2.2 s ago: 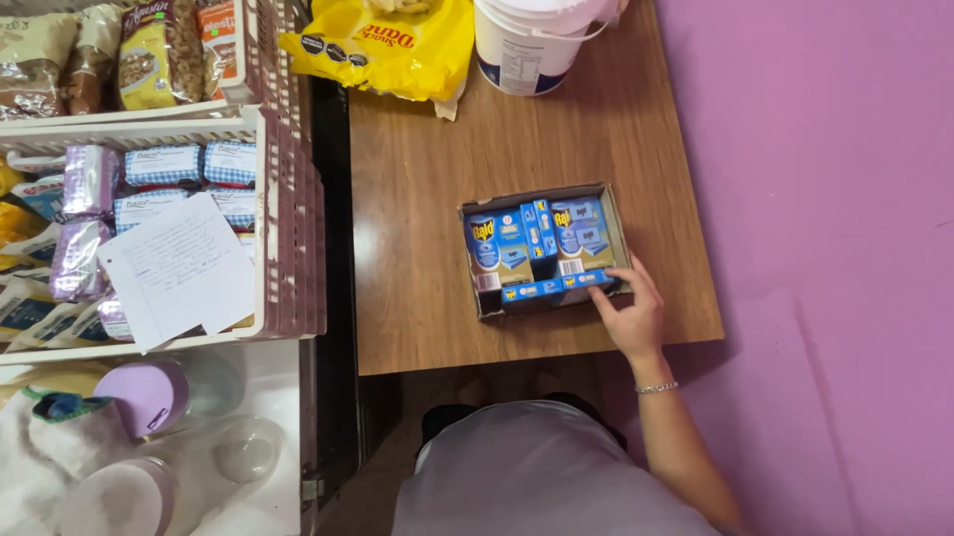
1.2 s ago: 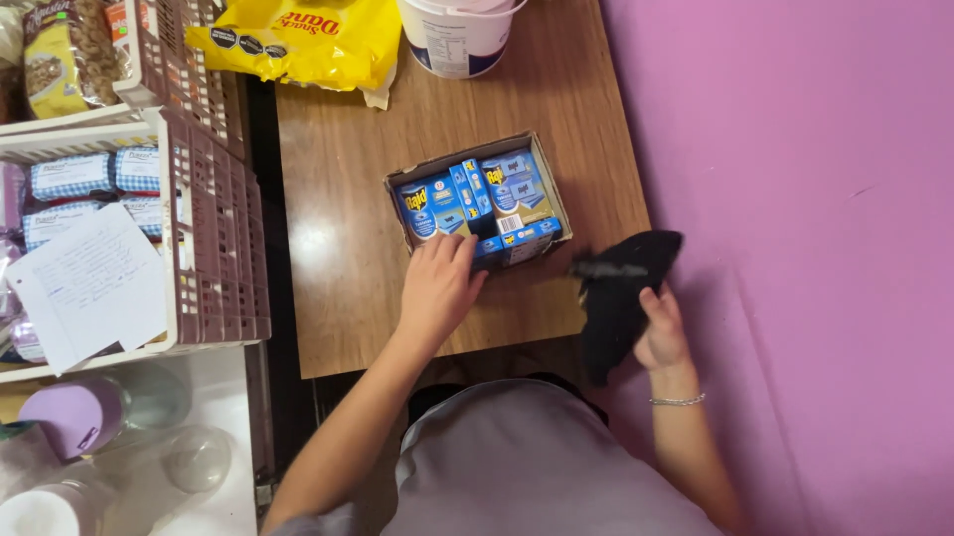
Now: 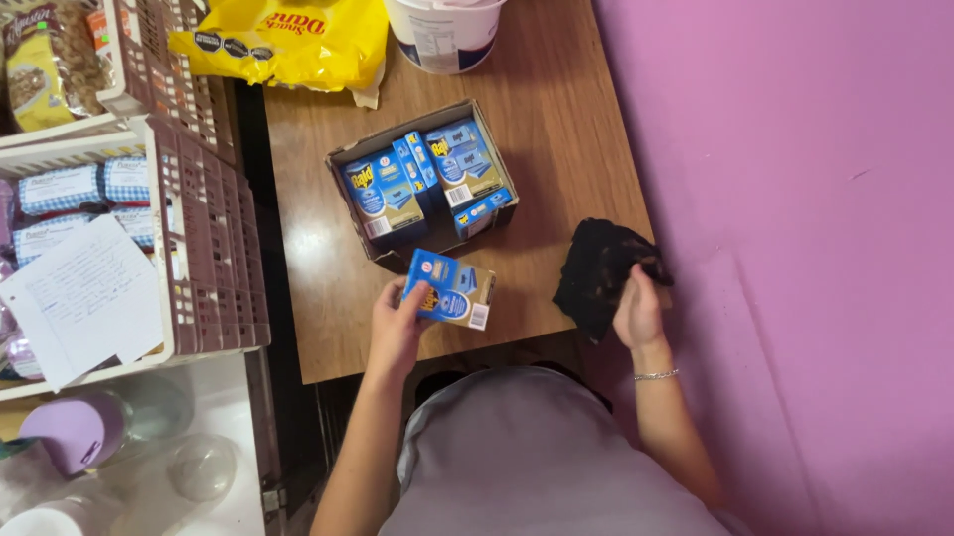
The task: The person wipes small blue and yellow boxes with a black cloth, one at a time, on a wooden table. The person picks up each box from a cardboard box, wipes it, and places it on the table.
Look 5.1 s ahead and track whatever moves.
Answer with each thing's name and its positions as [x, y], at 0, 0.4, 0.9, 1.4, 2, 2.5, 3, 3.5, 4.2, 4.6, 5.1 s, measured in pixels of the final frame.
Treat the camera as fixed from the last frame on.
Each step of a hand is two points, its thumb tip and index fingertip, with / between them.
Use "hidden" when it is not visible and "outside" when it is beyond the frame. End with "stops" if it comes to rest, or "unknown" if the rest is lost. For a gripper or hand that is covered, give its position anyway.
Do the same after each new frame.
black cloth: [601, 274] [565, 281] [570, 281] [531, 293] [512, 298] [524, 288] [537, 367] [521, 369] [512, 372] [499, 359] [509, 307]
small blue and yellow Raid box: [449, 290] [475, 265] [509, 285] [483, 304] [470, 299] [490, 318] [490, 354] [476, 339] [460, 331] [433, 334] [458, 335]
left hand: [428, 279]/[420, 276] [480, 270]/[473, 246] [495, 276]/[502, 233] [452, 301]/[479, 243] [442, 303]/[476, 247] [510, 350]/[487, 265] [517, 422]/[501, 312] [504, 411]/[479, 293] [474, 437]/[437, 285] [417, 328]/[428, 291] [498, 393]/[438, 288]
right hand: [630, 263]/[619, 238] [598, 278]/[581, 266] [536, 299]/[542, 295] [526, 322]/[513, 282] [503, 325]/[508, 302] [518, 324]/[521, 294] [529, 384]/[523, 336] [513, 391]/[514, 347] [529, 416]/[503, 352] [489, 389]/[492, 358] [495, 332]/[505, 310]

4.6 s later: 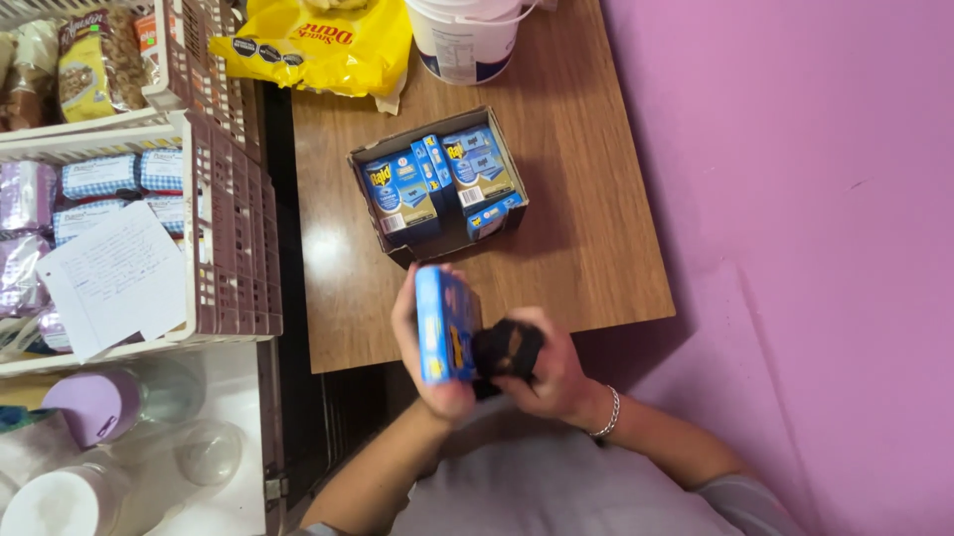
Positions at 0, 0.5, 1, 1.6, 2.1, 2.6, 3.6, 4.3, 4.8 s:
black cloth: [507, 350] [518, 301] [528, 291] [520, 290] [509, 327] [504, 319] [492, 288] [519, 269] [529, 388]
small blue and yellow Raid box: [444, 325] [467, 328] [483, 322] [473, 313] [467, 313] [459, 295] [460, 310] [480, 317] [489, 326]
left hand: [430, 312]/[442, 280] [506, 378]/[452, 277] [511, 376]/[466, 263] [514, 352]/[469, 257] [440, 259]/[445, 228] [450, 259]/[446, 214] [455, 279]/[468, 246] [505, 332]/[472, 248] [534, 368]/[490, 314]
right hand: [496, 378]/[500, 350] [505, 323]/[514, 304] [516, 310]/[509, 280] [499, 313]/[508, 276] [501, 297]/[495, 271] [482, 337]/[492, 322] [476, 314]/[496, 301] [501, 286]/[518, 271] [498, 338]/[489, 322]

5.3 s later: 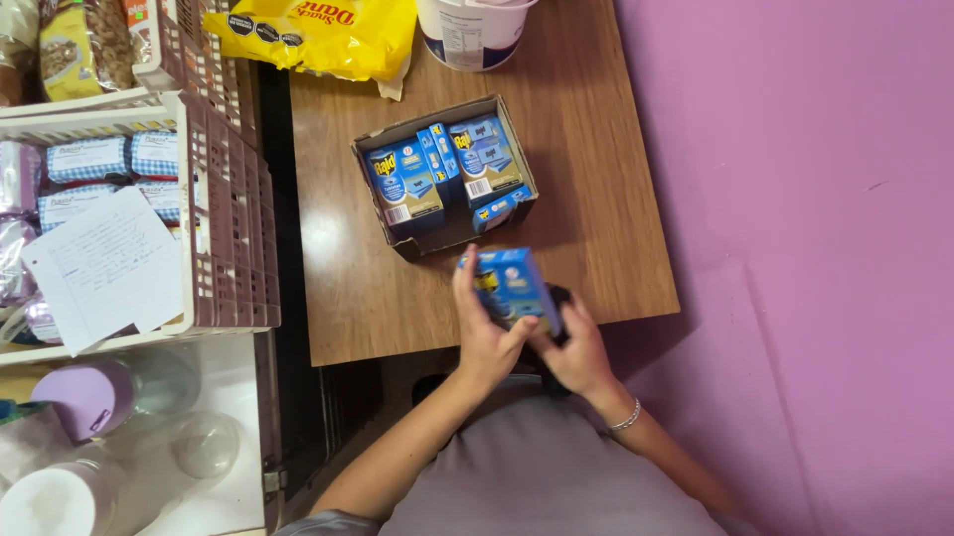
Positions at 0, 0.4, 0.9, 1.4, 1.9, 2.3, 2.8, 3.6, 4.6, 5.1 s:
black cloth: [556, 331] [589, 311] [582, 264] [619, 287] [548, 244] [498, 219] [491, 217] [491, 218] [488, 216] [482, 189]
small blue and yellow Raid box: [511, 290] [595, 228] [589, 182] stops
small blue and yellow Raid box: [432, 155] [432, 155] [432, 155] [432, 155] [432, 155] [432, 155] [432, 155] [432, 155] [414, 156] [386, 141]
small blue and yellow Raid box: [446, 150] [446, 150] [446, 150] [446, 150] [446, 150] [446, 150] [446, 150] [446, 150] [429, 152] [419, 142]
open cardboard box: [444, 174] [444, 174] [444, 174] [428, 171] [417, 178] [417, 178] [417, 178] [417, 178] [417, 178] [408, 151]
left hand: [535, 316]/[471, 252] [489, 311]/[489, 293] [439, 244]/[435, 215] [441, 196]/[442, 120] [421, 193]/[439, 140] [409, 187]/[421, 136] [412, 193]/[418, 148] [412, 204]/[415, 158] [409, 188]/[430, 104] [409, 198]/[397, 98]
right hand: [526, 333]/[541, 304] [608, 250]/[611, 256] [597, 209]/[607, 211] [622, 255]/[633, 243] [527, 257]/[544, 221] [490, 249]/[498, 221] [483, 245]/[489, 216] [480, 241]/[487, 214] [477, 240]/[488, 218] [473, 210]/[484, 190]

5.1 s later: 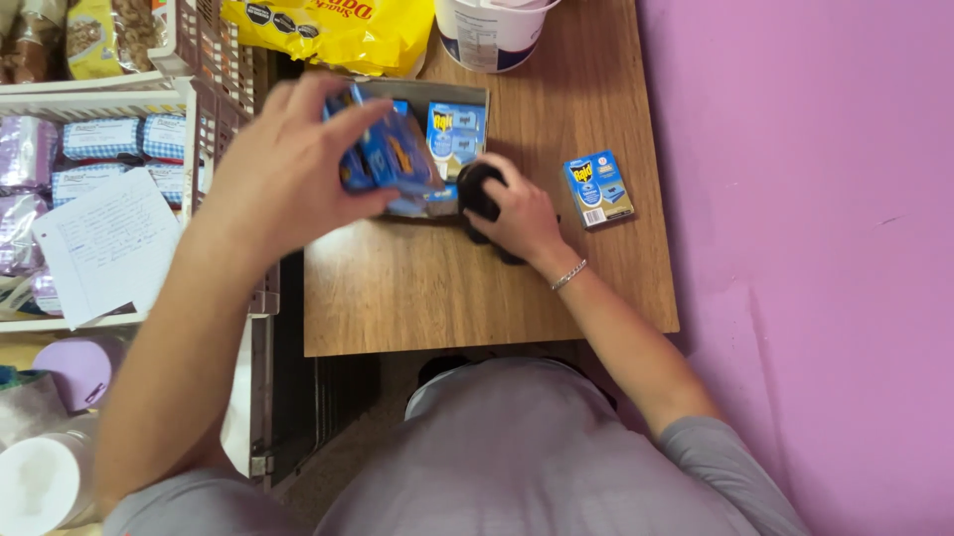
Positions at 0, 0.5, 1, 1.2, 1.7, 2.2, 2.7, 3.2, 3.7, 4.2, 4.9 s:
black cloth: [480, 194] [515, 275] [563, 299] [583, 284] [589, 298] [548, 318] [566, 298] [585, 288] [553, 322] [537, 339] [544, 319]
small blue and yellow Raid box: [367, 146] [467, 263] [532, 277] [527, 244] [532, 270] [516, 279] [525, 301] [537, 313] [510, 350] [498, 327] [490, 296]
small blue and yellow Raid box: [402, 149] [486, 258] [548, 277] [549, 253] [550, 237] stops
left hand: [395, 202]/[389, 101] [489, 263]/[476, 185] [552, 263]/[528, 225] [548, 221]/[516, 203] [518, 249]/[529, 223] [516, 292]/[525, 227] [526, 303]/[534, 231] [552, 375]/[531, 252] [527, 406]/[522, 294] [521, 391]/[505, 277] [484, 276]/[468, 250]
right hand: [469, 214]/[482, 195] [486, 299]/[506, 225] [544, 292]/[558, 255] [573, 259]/[593, 239] [599, 285]/[600, 269] [540, 320]/[541, 303] [549, 290]/[562, 277] [572, 301]/[577, 295] [542, 346]/[556, 343] [528, 368]/[538, 361] [541, 286]/[540, 272]

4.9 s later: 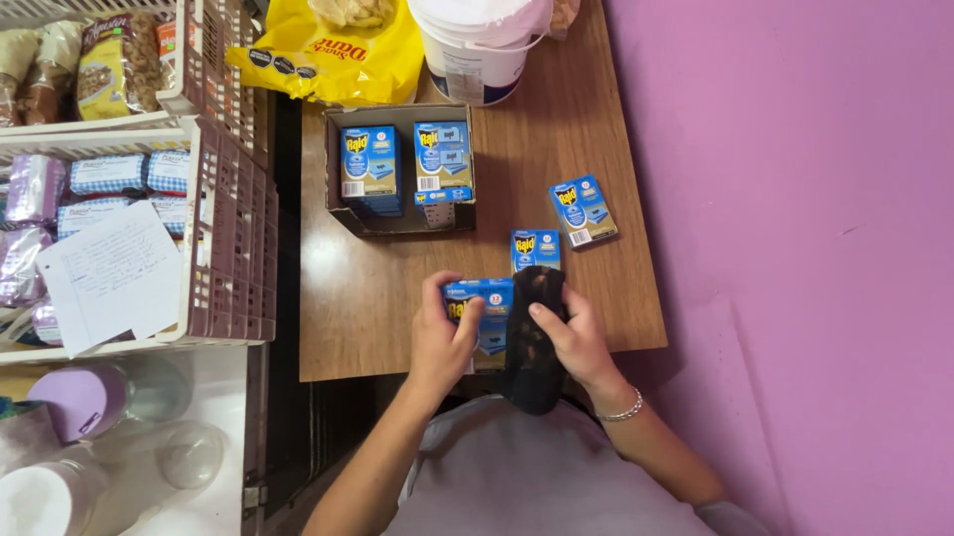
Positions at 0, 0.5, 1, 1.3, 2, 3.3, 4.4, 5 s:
black cloth: [534, 337] [525, 314] [518, 328] [491, 366] [510, 323] [517, 350] [551, 380] [625, 347]
small blue and yellow Raid box: [480, 314] [470, 333] [461, 339] [457, 318] [454, 308] [500, 315] [518, 285] [575, 216]
left hand: [474, 296]/[459, 272] [476, 284]/[479, 284] [467, 282]/[474, 285] [442, 267]/[457, 270] [419, 285]/[493, 249] [517, 375]/[497, 294] [534, 310]/[496, 250] [550, 200]/[546, 197]
right hand: [530, 305]/[528, 291] [514, 345]/[516, 316] [512, 353]/[506, 314] [487, 393]/[501, 379] [499, 327]/[509, 315] [496, 306]/[495, 300] [538, 315]/[532, 322] [651, 302]/[641, 304]

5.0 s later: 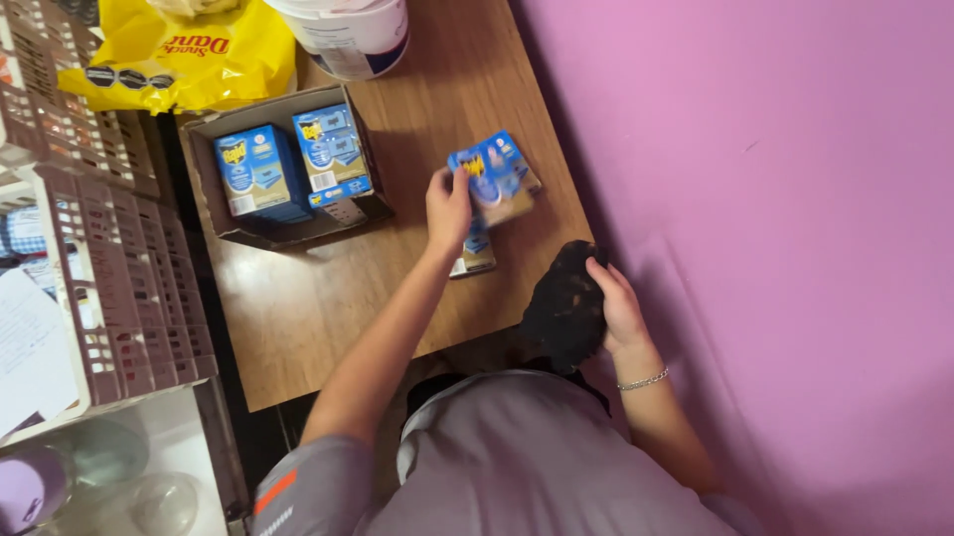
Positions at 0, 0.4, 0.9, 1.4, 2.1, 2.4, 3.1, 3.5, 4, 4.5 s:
black cloth: [566, 307] [576, 312] [535, 275] [489, 309] [491, 314] [488, 325] [503, 289] [488, 304] [477, 303] [468, 308]
small blue and yellow Raid box: [474, 250] [474, 250] [476, 254] [459, 309] [442, 339] [446, 316] [438, 330] [431, 333] [419, 348] [362, 313]
left hand: [462, 170]/[460, 167] [485, 185]/[441, 168] [478, 290]/[453, 225] [472, 339]/[461, 270] [458, 365]/[441, 289] [455, 353]/[437, 277] [402, 312]/[365, 272] [435, 301]/[422, 283] [424, 315]/[418, 293] [331, 307]/[293, 286]
right hand: [582, 257]/[576, 258] [597, 268]/[591, 263] [541, 254]/[544, 243] [485, 327]/[486, 314] [478, 338]/[492, 330] [476, 355]/[484, 350] [497, 302]/[491, 274] [485, 327]/[483, 298] [467, 339]/[479, 328] [461, 330]/[466, 319]

